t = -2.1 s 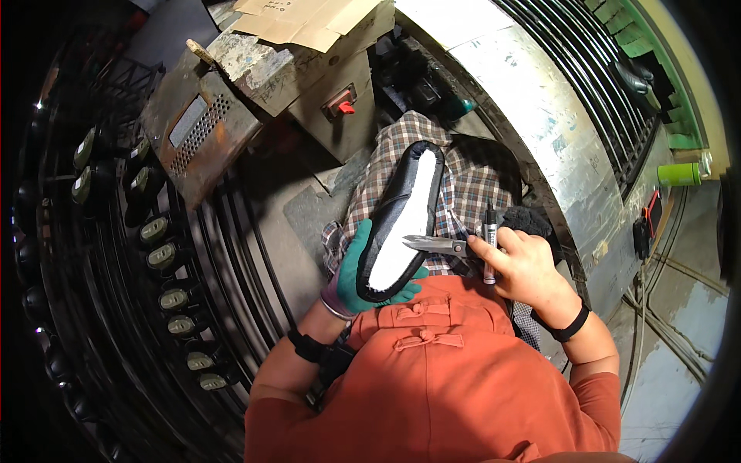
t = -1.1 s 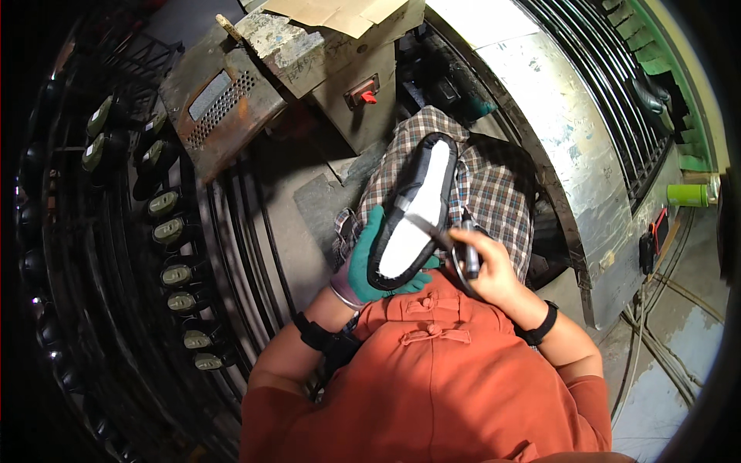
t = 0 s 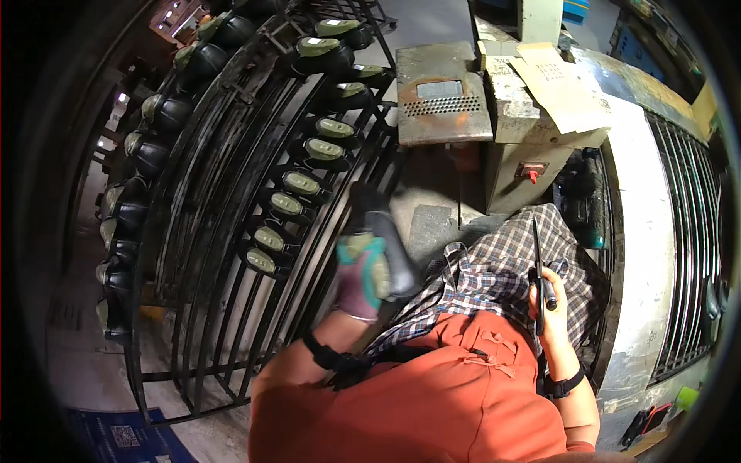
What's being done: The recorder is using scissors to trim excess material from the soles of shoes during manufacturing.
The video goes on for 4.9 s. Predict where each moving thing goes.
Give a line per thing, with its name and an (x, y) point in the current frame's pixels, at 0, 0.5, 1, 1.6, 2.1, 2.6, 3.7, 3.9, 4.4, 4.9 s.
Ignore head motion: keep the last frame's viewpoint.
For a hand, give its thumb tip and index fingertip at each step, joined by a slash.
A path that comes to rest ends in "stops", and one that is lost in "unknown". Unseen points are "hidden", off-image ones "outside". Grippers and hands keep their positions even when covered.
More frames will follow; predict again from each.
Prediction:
large metal scissors: (538, 275) (548, 300) (606, 335) (593, 408) (593, 409) (612, 400) (538, 311) (544, 316) (529, 311) (532, 319)
silver marker pen: (549, 293) (556, 312) (610, 355) (585, 425) (586, 428) (609, 419) (548, 335) (556, 337) (544, 330) (543, 338)
black shoe on green last: (382, 243) (266, 279) hidden hidden hidden hidden (252, 298) stops
black shoe on green last: hidden hidden hidden hidden hidden (682, 305) (536, 276) (537, 274) (534, 272) (531, 272)
left hand: (375, 248)/(373, 239) (276, 285)/(263, 269) (381, 227)/(378, 205) (683, 308)/(707, 284) (687, 323)/(703, 296) (636, 275)/(625, 286) (491, 299)/(498, 305) (494, 296)/(508, 298) (489, 302)/(505, 306) (486, 298)/(503, 300)
right hand: (528, 293)/(539, 268) (541, 309)/(558, 289) (596, 368)/(613, 346) (578, 416)/(596, 416) (577, 418)/(597, 416) (598, 413)/(615, 410) (538, 329)/(535, 306) (540, 339)/(551, 316) (544, 348)/(543, 316) (535, 346)/(542, 317)

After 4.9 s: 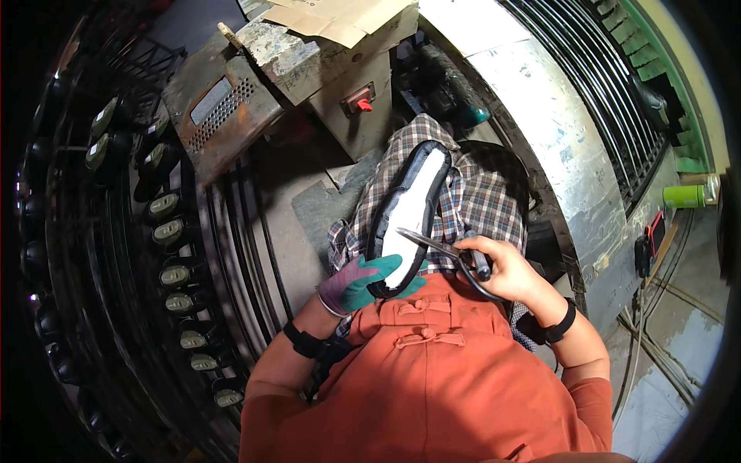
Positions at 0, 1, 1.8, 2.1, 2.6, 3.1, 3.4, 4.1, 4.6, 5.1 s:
large metal scissors: (452, 251) (527, 178) (414, 198) (407, 197) (450, 230) (555, 200) (599, 243) (596, 269) (599, 250) (520, 245)
silver marker pen: (478, 260) (541, 199) (442, 204) (435, 203) (455, 216) (575, 216) (607, 258) (595, 278) (606, 267) (542, 265)
black shoe on green last: (409, 218) (433, 206) (275, 313) (229, 396) (248, 410) hidden hidden hidden hidden hidden
black shoe on green last: (651, 102) (651, 102) (651, 102) (651, 102) (651, 102) (651, 102) (651, 102) (642, 112) (624, 120) (463, 196)
left hand: (387, 267)/(410, 249) (385, 279)/(393, 222) (292, 277)/(299, 262) (226, 379)/(228, 382) (250, 378)/(243, 384) (234, 295)/(214, 291) (503, 111)/(508, 78) (618, 114)/(630, 83) (606, 117)/(599, 124) (438, 257)/(438, 234)
right hand: (476, 272)/(460, 244) (519, 190)/(510, 178) (420, 220)/(409, 193) (412, 220)/(405, 193) (437, 237)/(436, 209) (559, 232)/(571, 204) (594, 263)/(608, 247) (580, 278)/(599, 260) (592, 269)/(609, 254) (523, 273)/(527, 240)

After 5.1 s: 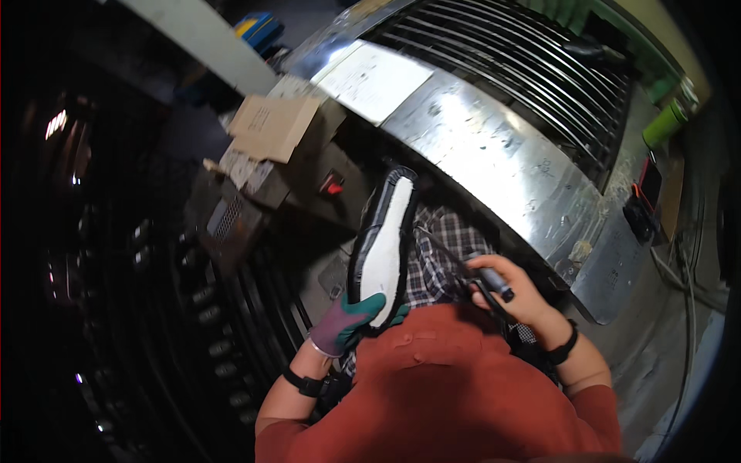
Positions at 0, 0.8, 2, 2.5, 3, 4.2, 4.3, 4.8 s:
large metal scissors: (465, 271) (399, 280) (411, 293) (412, 304) (432, 278) (409, 262) (411, 261) (446, 239)
silver marker pen: (494, 281) (425, 288) (438, 292) (439, 296) (448, 281) (426, 262) (428, 262) (483, 240)
black shoe on green last: (383, 249) (372, 272) (362, 273) (367, 275) (363, 270) (184, 340) (175, 347) hidden
left hand: (383, 300)/(393, 282) (372, 314)/(388, 300) (361, 321)/(387, 294) (363, 326)/(387, 298) (363, 327)/(384, 296) (186, 339)/(181, 338) (174, 339)/(169, 342) (151, 337)/(143, 340)
right hand: (476, 295)/(472, 263) (409, 297)/(397, 282) (445, 308)/(423, 287) (453, 314)/(421, 297) (432, 291)/(429, 264) (408, 277)/(404, 255) (413, 278)/(408, 256) (485, 261)/(480, 237)

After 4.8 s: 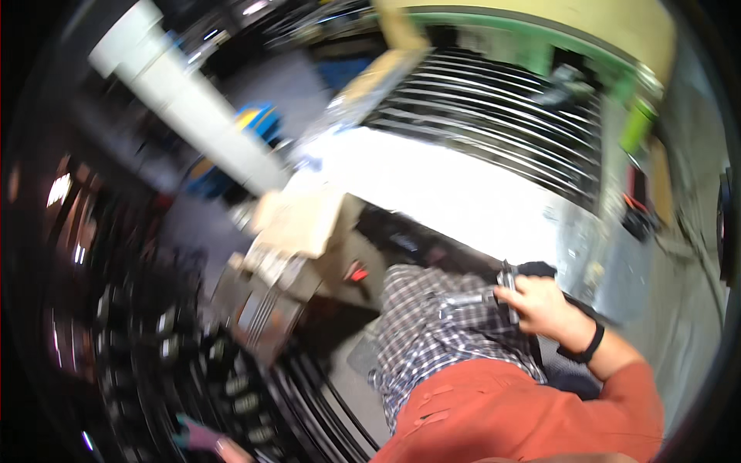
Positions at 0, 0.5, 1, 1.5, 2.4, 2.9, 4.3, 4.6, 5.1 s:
large metal scissors: (477, 301) (610, 275) (616, 308) (615, 309) (481, 334) (446, 344) (453, 349) stops
silver marker pen: (509, 294) (623, 281) (623, 296) (622, 311) (508, 337) (470, 343) (478, 336) stops
black shoe on green last: (562, 93) (562, 93) (574, 98) (575, 109) (418, 336) (408, 340) (412, 345) (410, 345) (405, 346)
left hand: (184, 415)/(174, 417) (493, 166)/(473, 130) (561, 123)/(545, 86) (553, 129)/(549, 97) (393, 339)/(434, 334) (391, 343)/(428, 334) (392, 346)/(435, 339) (390, 347)/(434, 341) (393, 347)/(429, 342)
right hand: (514, 311)/(507, 292) (615, 294)/(619, 274) (604, 324)/(613, 302) (606, 324)/(614, 301) (489, 354)/(477, 333) (456, 353)/(441, 344) (494, 346)/(463, 340) (498, 345)/(470, 337) (490, 347)/(468, 336)

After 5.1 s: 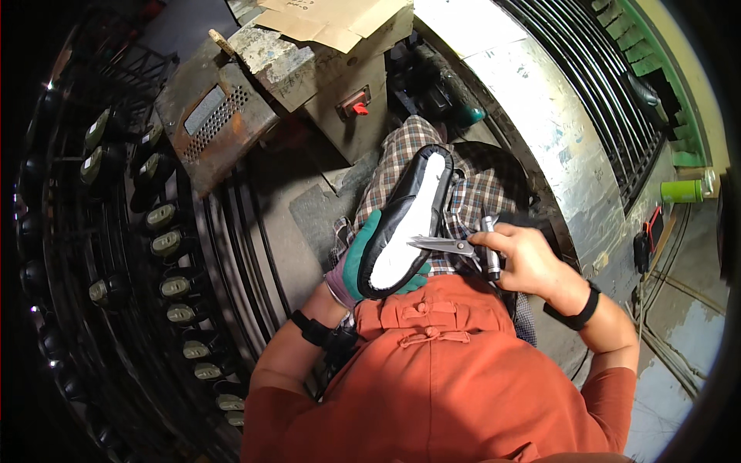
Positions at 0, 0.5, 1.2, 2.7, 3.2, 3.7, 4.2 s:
large metal scissors: (457, 245) (444, 264) (473, 227) (458, 205) (525, 195) (604, 252) (583, 281)
silver marker pen: (490, 248) (479, 262) (491, 241) (475, 216) (534, 205) (611, 265) (589, 296)
black shoe on green last: (406, 221) (404, 226) (416, 273) hidden hidden hidden hidden
left hand: (376, 214)/(423, 226) (385, 214)/(427, 213) (403, 247)/(376, 186) (101, 247)/(73, 275) (100, 210)/(96, 227) (529, 50)/(526, 5) (623, 110)/(630, 74)
right hand: (493, 267)/(476, 241) (487, 282)/(462, 259) (472, 245)/(468, 225) (456, 229)/(458, 198) (514, 220)/(522, 181) (600, 271)/(612, 256) (577, 301)/(592, 283)

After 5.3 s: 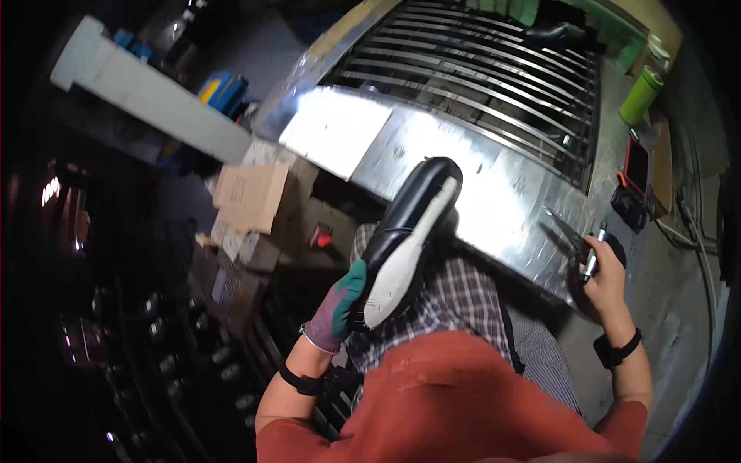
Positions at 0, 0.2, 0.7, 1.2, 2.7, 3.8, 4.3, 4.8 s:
large metal scissors: (575, 244) (468, 311) (390, 321) (391, 326) (407, 334) (435, 277) (379, 305) (400, 311)
silver marker pen: (594, 253) (485, 308) (416, 326) (417, 329) (432, 326) (460, 290) (399, 305) (414, 310)
black shoe on green last: (405, 241) (366, 300) (361, 317) (358, 317) (358, 321) (402, 316) (302, 365) (225, 437)
left hand: (364, 272)/(386, 257) (336, 306)/(382, 300) (345, 316)/(383, 303) (343, 318)/(381, 303) (342, 321)/(381, 309) (365, 339)/(348, 307) (304, 362)/(308, 347) (207, 440)/(219, 449)
right hand: (584, 268)/(590, 242) (471, 321)/(463, 295) (401, 336)/(389, 322) (400, 340)/(391, 325) (442, 338)/(416, 325) (440, 299)/(439, 279) (384, 320)/(380, 298) (401, 327)/(393, 304)

